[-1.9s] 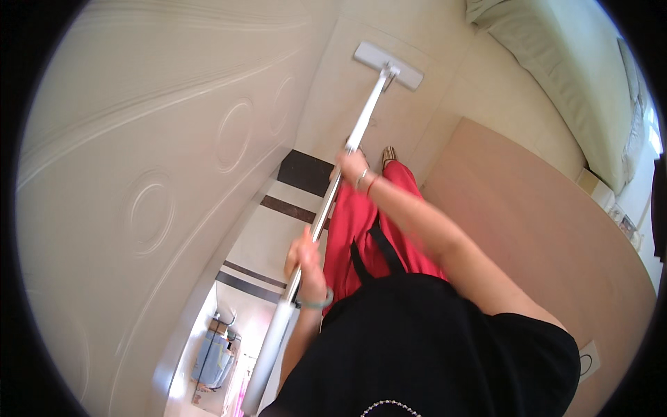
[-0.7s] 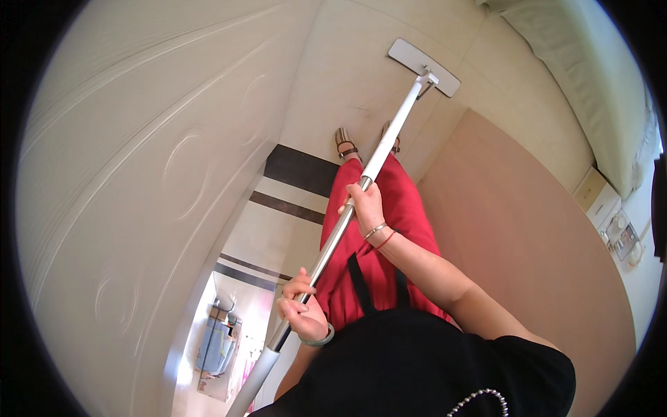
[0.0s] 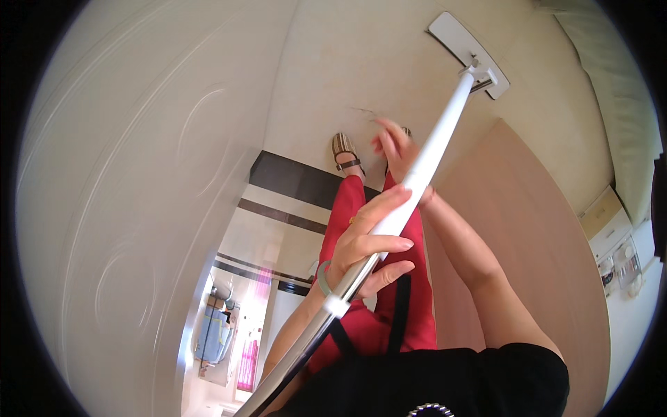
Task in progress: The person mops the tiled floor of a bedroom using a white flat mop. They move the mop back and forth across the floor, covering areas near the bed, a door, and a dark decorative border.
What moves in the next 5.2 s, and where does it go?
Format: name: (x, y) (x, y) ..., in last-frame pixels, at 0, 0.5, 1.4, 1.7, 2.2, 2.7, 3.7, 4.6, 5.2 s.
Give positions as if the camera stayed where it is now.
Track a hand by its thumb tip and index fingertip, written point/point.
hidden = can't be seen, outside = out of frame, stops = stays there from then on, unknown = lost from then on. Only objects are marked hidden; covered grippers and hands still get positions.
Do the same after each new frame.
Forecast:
white flat mop: (386, 234) (403, 179) (396, 168) (396, 168) (362, 219) (348, 310) outside (534, 369) (441, 307)
left hand: (414, 266)/(405, 242) (397, 185)/(418, 173) (386, 132)/(376, 99) (377, 149)/(377, 116) (373, 148)/(390, 120) (360, 342)/(345, 303) outside outside outside
right hand: (382, 137)/(379, 122) (374, 76)/(373, 64) (373, 76)/(367, 65) (381, 84)/(380, 87) (430, 148)/(400, 136) (387, 195)/(373, 197) (396, 237)/(400, 242) (497, 94)/(504, 101) (447, 133)/(450, 135)

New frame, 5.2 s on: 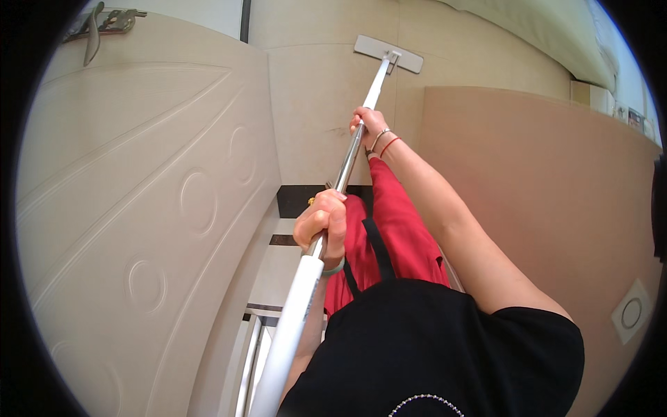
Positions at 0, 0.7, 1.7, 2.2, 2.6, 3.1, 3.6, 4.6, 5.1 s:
white flat mop: (350, 156) (361, 146) (350, 171) (353, 158) (353, 162) (356, 159) (386, 178) (381, 241) (391, 308)
left hand: (338, 209)/(333, 229) (378, 226)/(352, 254) (354, 226)/(343, 244) (357, 224)/(346, 244) (362, 225)/(350, 246) (382, 218)/(370, 243) (435, 241)/(434, 257) (400, 298)/(408, 305) (405, 360)/(412, 363)
right hand: (355, 112)/(357, 112) (346, 110)/(350, 112) (349, 104)/(359, 109) (354, 105)/(356, 107) (353, 106)/(360, 110) (336, 114)/(341, 115) (350, 145)/(354, 144) (354, 195)/(355, 198) (378, 277)/(379, 280)

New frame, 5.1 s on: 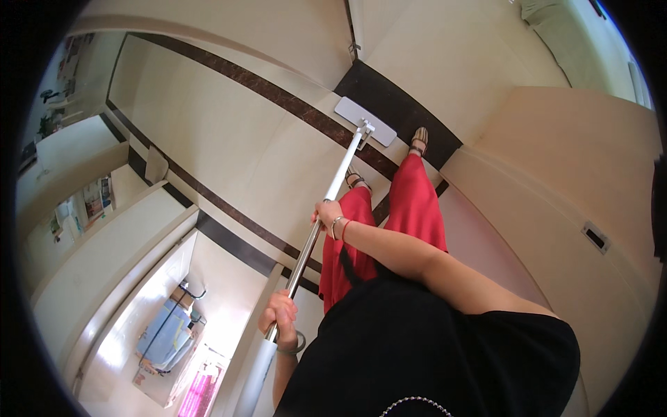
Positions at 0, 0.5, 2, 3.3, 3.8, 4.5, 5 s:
white flat mop: (315, 232) (350, 178) (344, 175) (354, 176) (297, 231) (423, 124) (399, 165)
left hand: (280, 305)/(284, 319) (326, 241)/(319, 258) (321, 220)/(314, 235) (329, 222)/(331, 228) (250, 299)/(257, 313) (422, 139)/(413, 154) (384, 189)/(373, 198)
right hand: (317, 207)/(315, 210) (353, 152)/(354, 153) (357, 136)/(360, 137) (366, 139)/(368, 140) (299, 207)/(299, 210) (427, 102)/(427, 103) (414, 138)/(415, 141)

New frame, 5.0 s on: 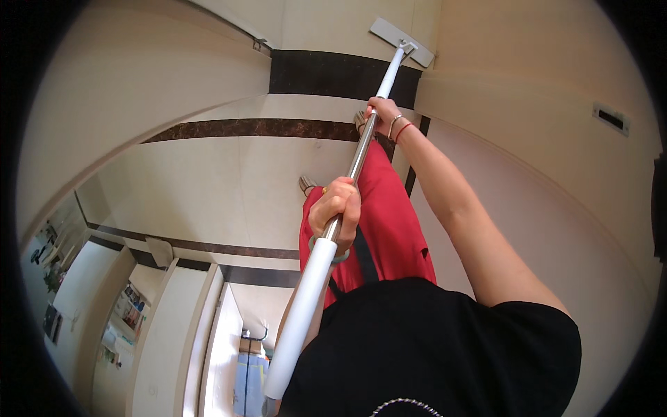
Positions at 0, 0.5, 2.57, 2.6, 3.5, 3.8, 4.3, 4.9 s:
white flat mop: (363, 146) (280, 271) (306, 256) (297, 254) (246, 300) (264, 274) (189, 311) (239, 307)
left hand: (354, 197)/(347, 213) (260, 341)/(258, 349) (299, 328)/(292, 336) (288, 325)/(283, 333) (248, 363)/(238, 366) (248, 333)/(240, 339) (187, 362)/(183, 369) (237, 364)/(228, 366)
right hand: (367, 101)/(370, 103) (289, 223)/(290, 223) (315, 190)/(315, 191) (311, 187)/(311, 188) (254, 244)/(257, 245) (282, 215)/(283, 215) (195, 262)/(196, 261) (251, 255)/(253, 255)

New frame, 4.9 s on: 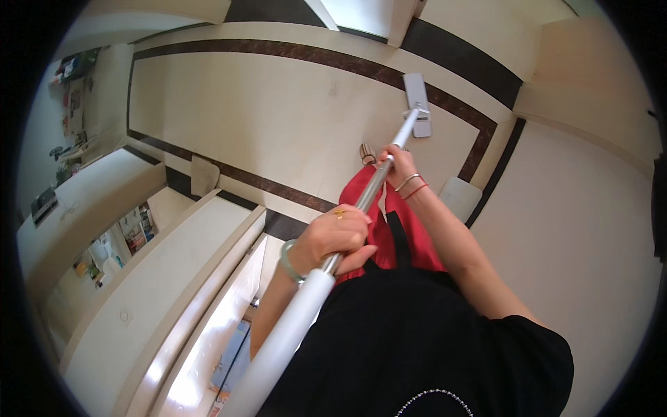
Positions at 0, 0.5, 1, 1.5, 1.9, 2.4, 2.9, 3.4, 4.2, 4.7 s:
white flat mop: (375, 183) (351, 167) (235, 163) (379, 157) (358, 139) (244, 144) (405, 154) (415, 170) (262, 164) (360, 148)
left hand: (373, 247)/(350, 251) (321, 203)/(306, 213) (203, 217)/(184, 224) (360, 196)/(339, 200) (324, 161)/(312, 170) (207, 197)/(194, 208) (398, 190)/(380, 192) (408, 190)/(395, 194) (233, 224)/(212, 227) (332, 174)/(319, 182)
right hand: (385, 147)/(386, 149) (377, 138)/(377, 139) (262, 131)/(261, 135) (399, 130)/(398, 134) (387, 117)/(388, 118) (267, 115)/(267, 118) (422, 129)/(420, 132) (438, 149)/(438, 151) (288, 128)/(288, 130) (389, 119)/(391, 121)

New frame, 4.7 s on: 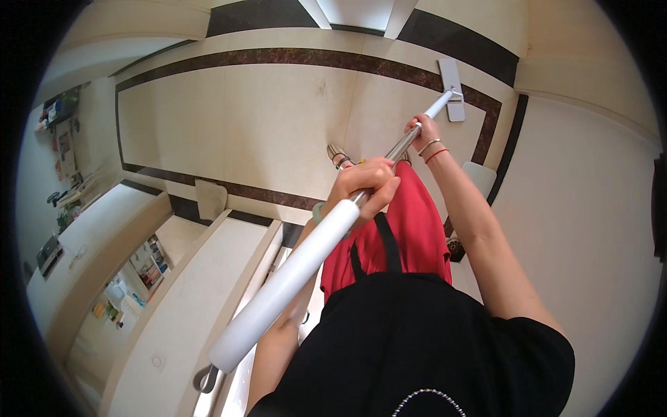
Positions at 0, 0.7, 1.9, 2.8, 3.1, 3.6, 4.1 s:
white flat mop: (400, 149) (247, 187) (398, 177) (233, 200) (283, 168) (212, 150) (213, 191)
left hand: (394, 182)/(382, 193) (220, 247)/(217, 262) (393, 218)/(376, 229) (216, 259)/(198, 267) (249, 224)/(231, 232) (160, 184)/(155, 202) (183, 228)/(177, 241)
right hand: (414, 114)/(417, 116) (264, 145)/(266, 148) (413, 145)/(413, 147) (253, 153)/(255, 156) (312, 121)/(313, 125) (247, 113)/(250, 112) (231, 157)/(234, 157)

